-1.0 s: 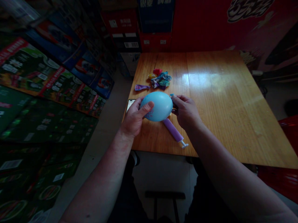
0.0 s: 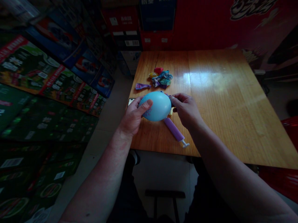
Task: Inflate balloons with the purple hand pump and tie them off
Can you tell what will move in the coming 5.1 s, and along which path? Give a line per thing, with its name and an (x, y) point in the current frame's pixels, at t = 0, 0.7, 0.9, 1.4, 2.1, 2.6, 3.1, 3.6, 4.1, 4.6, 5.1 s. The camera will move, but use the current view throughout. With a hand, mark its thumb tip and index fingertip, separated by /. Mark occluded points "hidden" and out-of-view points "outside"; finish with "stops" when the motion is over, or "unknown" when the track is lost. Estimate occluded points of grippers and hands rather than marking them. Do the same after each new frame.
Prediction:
left hand: (151, 100)/(152, 98) (152, 99)/(154, 99) (151, 100)/(153, 99) (153, 99)/(153, 99) (153, 99)/(155, 99) (154, 99)/(155, 99) (155, 99)/(156, 100) (155, 98)/(155, 101) (156, 98)/(156, 102) stops

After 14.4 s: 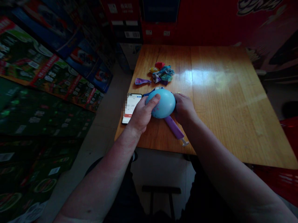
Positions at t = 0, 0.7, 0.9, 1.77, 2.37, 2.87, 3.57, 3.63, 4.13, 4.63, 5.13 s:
light blue inflated balloon: (161, 103) (161, 103) (161, 103) (161, 102) (161, 103) (159, 106) (161, 107) (162, 107) (174, 107) (232, 135) outside
left hand: (158, 93)/(159, 100) (158, 94)/(159, 100) (158, 94)/(160, 100) (159, 93)/(160, 100) (157, 93)/(158, 101) (153, 95)/(155, 96) (162, 102)/(160, 92) (163, 102)/(162, 94) (202, 116)/(195, 103) outside outside

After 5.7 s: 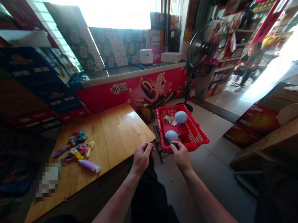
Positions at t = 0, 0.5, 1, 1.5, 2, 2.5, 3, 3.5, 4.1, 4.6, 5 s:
left hand: (152, 143)/(153, 148) (88, 218)/outside outside (58, 188)/(62, 191) (65, 160)/(67, 161) (73, 155)/(73, 157) (64, 154)/(65, 153) (54, 160)/(54, 158) (36, 167)/(34, 169) (65, 158)/(69, 159) (65, 157)/(65, 157)
right hand: (170, 143)/(170, 143) (132, 178)/(132, 177) (124, 178)/(127, 175) (106, 170)/(109, 169) (84, 150)/(86, 152) (79, 154)/(79, 156) (69, 156)/(69, 157) (70, 154)/(75, 154) (79, 148)/(83, 150) (72, 153)/(76, 154) (67, 160)/(67, 159)

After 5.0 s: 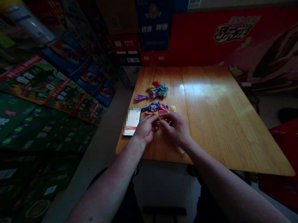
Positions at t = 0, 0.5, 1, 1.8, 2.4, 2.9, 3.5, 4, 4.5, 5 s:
purple hand pump: (177, 144) (174, 130) (173, 131) (175, 135) (175, 137) (172, 134) (170, 135) (172, 136) (169, 132) (168, 125)
left hand: (160, 113)/(158, 114) (155, 114)/(154, 114) (162, 116)/(159, 115) (164, 118)/(163, 117) (166, 123)/(167, 121) (165, 118)/(165, 115) (162, 118)/(161, 117) (164, 123)/(162, 117) (162, 124)/(161, 119) (162, 117)/(163, 115)
right hand: (162, 121)/(160, 118) (170, 132)/(172, 133) (170, 133)/(171, 135) (168, 130)/(172, 138) (169, 131)/(169, 136) (165, 123)/(166, 117) (162, 124)/(161, 120) (164, 123)/(164, 122) (163, 125)/(162, 123) (164, 121)/(166, 122)

